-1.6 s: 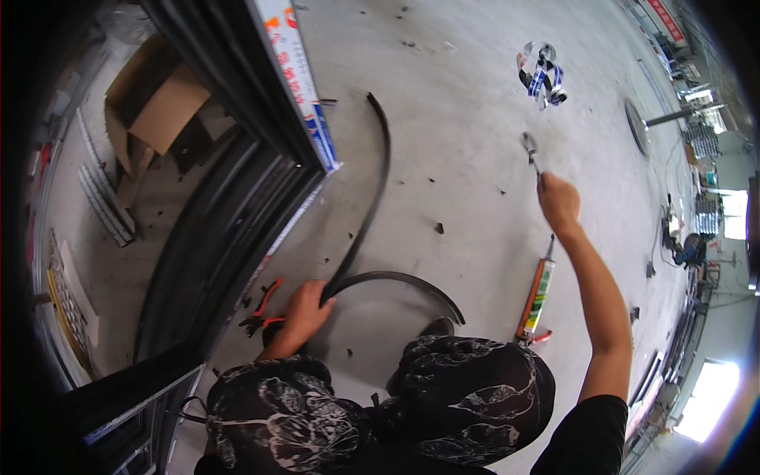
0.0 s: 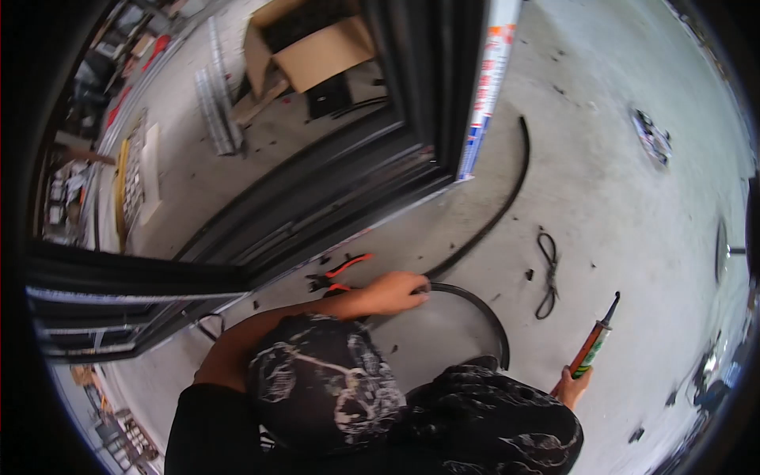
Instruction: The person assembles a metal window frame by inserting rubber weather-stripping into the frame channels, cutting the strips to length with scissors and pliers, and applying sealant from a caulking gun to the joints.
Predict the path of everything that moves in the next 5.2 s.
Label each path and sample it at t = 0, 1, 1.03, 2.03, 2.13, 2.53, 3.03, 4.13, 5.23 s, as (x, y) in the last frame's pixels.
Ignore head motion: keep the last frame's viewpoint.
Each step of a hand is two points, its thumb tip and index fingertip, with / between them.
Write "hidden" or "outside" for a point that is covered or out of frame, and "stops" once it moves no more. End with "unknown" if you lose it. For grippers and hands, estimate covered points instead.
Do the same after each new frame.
orange caulking gun with sealant cartridge: (590, 349) (288, 278) (290, 278) (300, 279) (300, 282) (294, 277) (303, 257) (298, 268) (278, 282)
black rubber sealing strip: (473, 241) (422, 238) stops
left hand: (425, 301)/(426, 290) (300, 270)/(336, 271) (299, 270)/(335, 270) (265, 262)/(291, 267) (264, 261)/(290, 268) (267, 261)/(290, 269) (273, 256)/(294, 253) (262, 264)/(285, 260) (253, 273)/(282, 264)
right hand: (566, 369)/(580, 364) (328, 302)/(332, 277) (326, 302)/(330, 277) (400, 276)/(347, 235) (387, 288)/(333, 249) (365, 327)/(342, 279) (360, 295)/(348, 287) (353, 320)/(349, 310) (348, 333)/(338, 309)

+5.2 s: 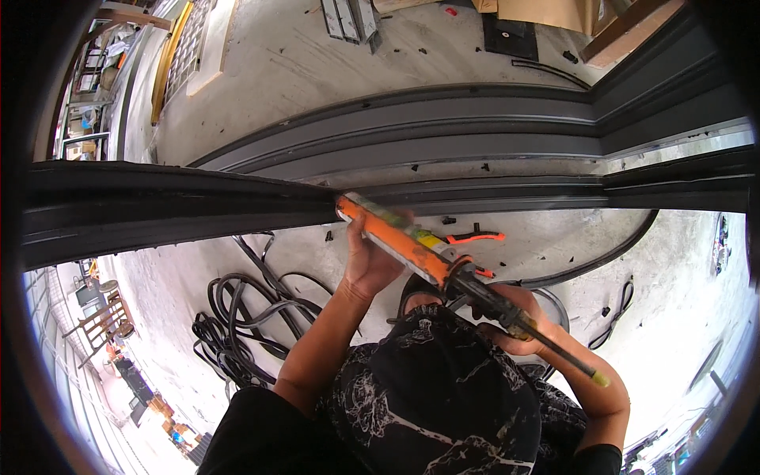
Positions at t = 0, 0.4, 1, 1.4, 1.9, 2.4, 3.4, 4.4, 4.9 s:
orange caulking gun with sealant cartridge: (432, 262) (429, 270) (427, 263) (487, 255) (462, 249) (459, 245) (554, 287) (599, 303) (586, 300)
left hand: (358, 213)/(399, 212) (354, 215)/(398, 215) (349, 212)/(394, 214) (389, 202)/(446, 212) (374, 207)/(425, 217) (369, 201)/(421, 207) (470, 206)/(522, 236) (603, 216)/(618, 253) (595, 217)/(612, 257)
right hand: (484, 337)/(474, 303) (495, 354)/(479, 301) (490, 344)/(475, 298) (541, 340)/(532, 300) (514, 315)/(495, 298) (506, 315)/(493, 294) (596, 385)/(591, 346) (573, 396)/(604, 353) (555, 401)/(588, 355)

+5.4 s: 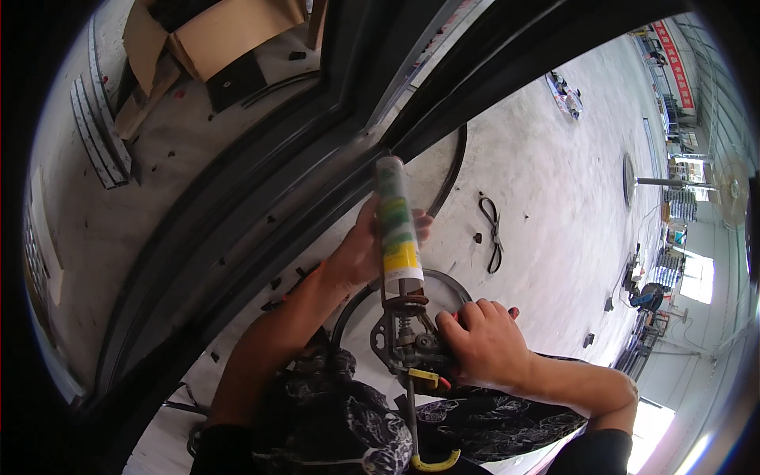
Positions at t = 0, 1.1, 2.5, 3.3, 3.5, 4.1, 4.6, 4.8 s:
orange caulking gun with sealant cartridge: (404, 278) (401, 278) (402, 294) (405, 287) (406, 287) (439, 273) (480, 247) (487, 233)
left hand: (373, 191)/(418, 211) (376, 190)/(413, 214) (382, 206)/(412, 230) (380, 201)/(409, 222) (381, 200)/(411, 221) (390, 188)/(422, 210) (420, 175)/(439, 191) (433, 171)/(445, 186)
right hand: (450, 351)/(444, 318) (447, 353)/(448, 321) (453, 376)/(448, 336) (451, 369)/(451, 330) (452, 370)/(453, 328) (490, 365)/(484, 315) (513, 327)/(514, 295) (514, 316)/(516, 291)

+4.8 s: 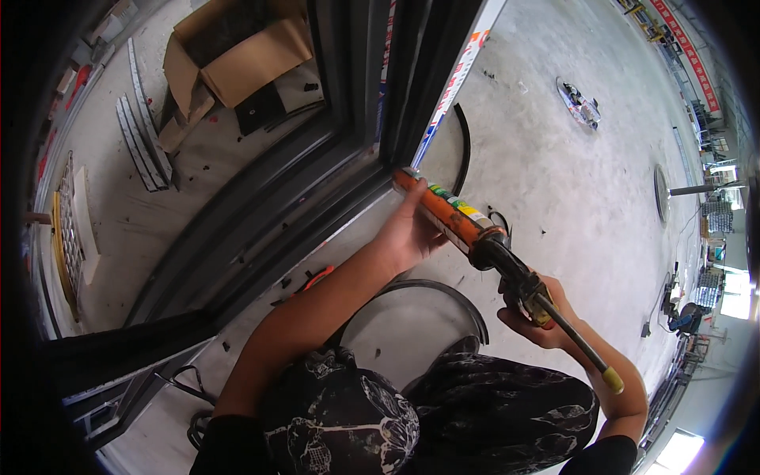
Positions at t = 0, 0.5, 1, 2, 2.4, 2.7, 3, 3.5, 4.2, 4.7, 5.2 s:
orange caulking gun with sealant cartridge: (475, 236) (461, 267) (555, 277) (552, 293) (561, 292) (561, 292) (558, 301) (555, 295) (571, 285) stops
black-handled scissors: (500, 226) (500, 226) (500, 226) (500, 226) (500, 226) (500, 226) (500, 226) (500, 226) (510, 248) stops
black rubber sealing strip: (460, 180) (460, 180) (460, 180) (460, 180) (440, 243) (436, 245) (441, 253) (431, 247) (420, 241) (382, 256) (384, 282)
left hand: (421, 179)/(442, 196) (403, 221)/(416, 231) (480, 310)/(488, 291) (388, 269)/(389, 266) (381, 281)/(373, 262) (377, 286)/(371, 264) (373, 284)/(367, 272) (372, 283)/(366, 270) (367, 283)/(356, 263) (296, 312)/(291, 292) (298, 306)/(293, 281)
right hand: (502, 321)/(504, 294) (492, 322)/(493, 306) (561, 336)/(534, 348) (534, 342)/(533, 344) (499, 322)/(503, 318) (510, 329)/(513, 328) (528, 344)/(530, 353) (521, 335)/(521, 343) (498, 286)/(509, 275) (502, 280)/(516, 267) (502, 278)/(513, 270)

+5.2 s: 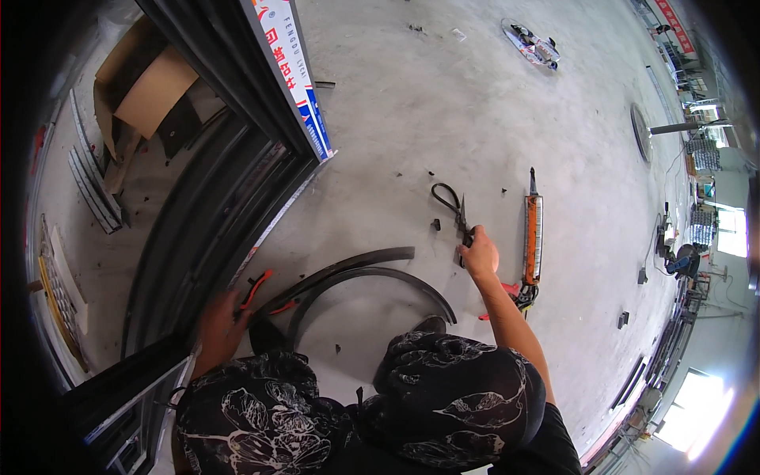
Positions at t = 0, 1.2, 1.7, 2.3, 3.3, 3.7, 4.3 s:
black-handled scissors: (458, 218) hidden hidden hidden (446, 198) stops
scissors with red and yellow handles: hidden hidden hidden hidden hidden (511, 8) (514, 203)
right hand: (463, 246)/(475, 236) outside unknown

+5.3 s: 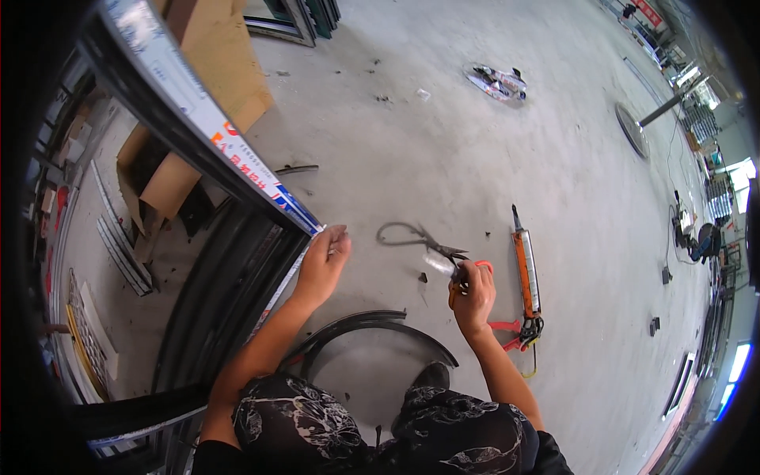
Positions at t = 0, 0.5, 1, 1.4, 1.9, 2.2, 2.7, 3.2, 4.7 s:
black-handled scissors: (425, 242) (335, 238) hidden hidden hidden hidden hidden hidden hidden
scissors with red and yellow handles: (461, 273) (383, 320) (359, 332) (446, 282) (447, 300) (432, 310) (410, 336) (375, 336) (378, 326)
black rubber sealing strip: (327, 330) (327, 330) (327, 330) (327, 330) (336, 324) (341, 304) (309, 318) (305, 313) (297, 340)
left hand: (347, 244)/(345, 235) (326, 290)/(348, 271) unknown
right hand: (459, 278)/(463, 265) (363, 295)/(375, 277) (345, 333)/(338, 315) (425, 282)/(439, 262) (420, 302)/(428, 283) (409, 316)/(418, 286) (372, 343)/(370, 305) (337, 348)/(336, 323) (357, 351)/(346, 311)

